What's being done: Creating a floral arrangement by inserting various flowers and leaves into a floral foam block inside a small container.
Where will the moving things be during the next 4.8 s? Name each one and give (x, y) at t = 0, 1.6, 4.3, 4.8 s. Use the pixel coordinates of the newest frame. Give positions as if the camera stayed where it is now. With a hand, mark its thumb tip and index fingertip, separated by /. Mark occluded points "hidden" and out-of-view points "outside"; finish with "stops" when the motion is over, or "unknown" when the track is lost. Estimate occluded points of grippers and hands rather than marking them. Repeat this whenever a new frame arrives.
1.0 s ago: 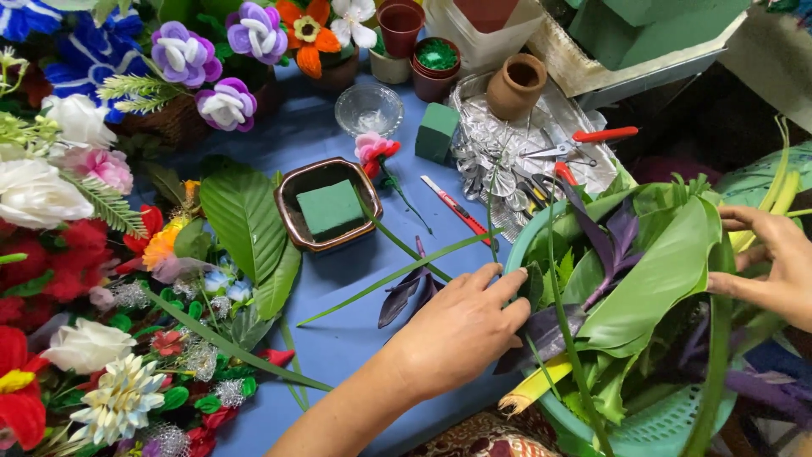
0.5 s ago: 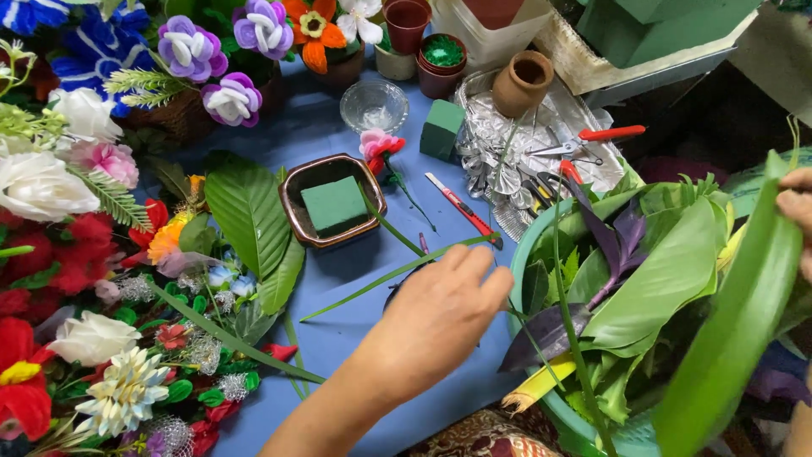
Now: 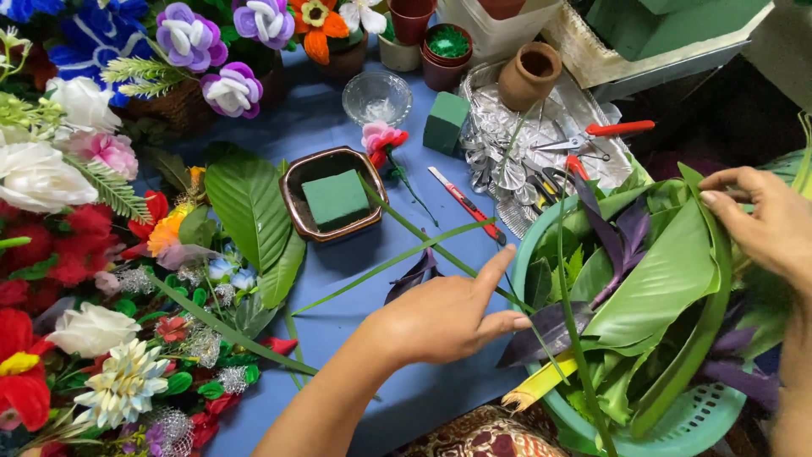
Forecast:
teal basket of leaves: (632, 324) (632, 324) (640, 316) (655, 373)
long broad green leaf: (702, 317) (717, 242) (722, 306) (725, 358)
long thin grass blade: (463, 267) (464, 216) hidden (540, 272)
left hand: (521, 322)/(509, 248) (530, 302)/(556, 249) (626, 334)/(642, 266) (650, 385)/(694, 319)
right hand: (705, 194)/(704, 187) (581, 327)/(562, 293) (731, 334)/(731, 339) unknown

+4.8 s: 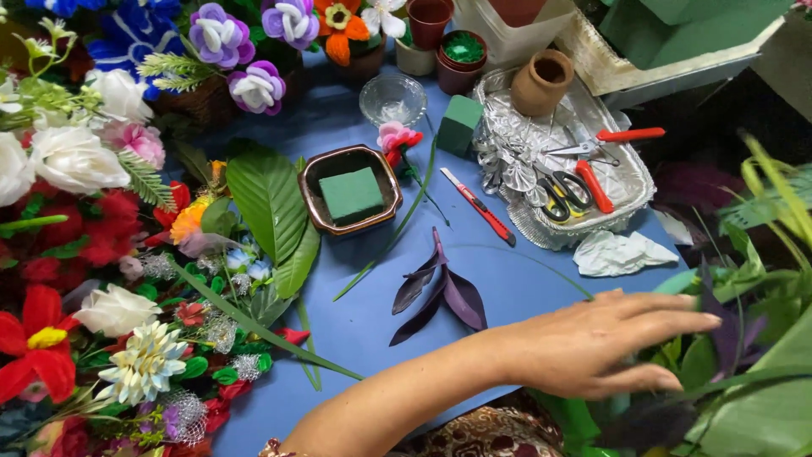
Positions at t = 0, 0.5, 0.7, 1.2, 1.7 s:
teal basket of leaves: (668, 382) (676, 420) (654, 400) (652, 380) (669, 382)
long broad green leaf: (739, 372) (740, 406) (710, 398) (697, 379) (703, 379)
long thin grass blade: (558, 273) (536, 286) (534, 287) hidden hidden
left hand: (667, 385)/(711, 321) (588, 363)/(598, 329) (586, 361)/(600, 330) (591, 360)/(603, 328) (526, 293)/(528, 256)

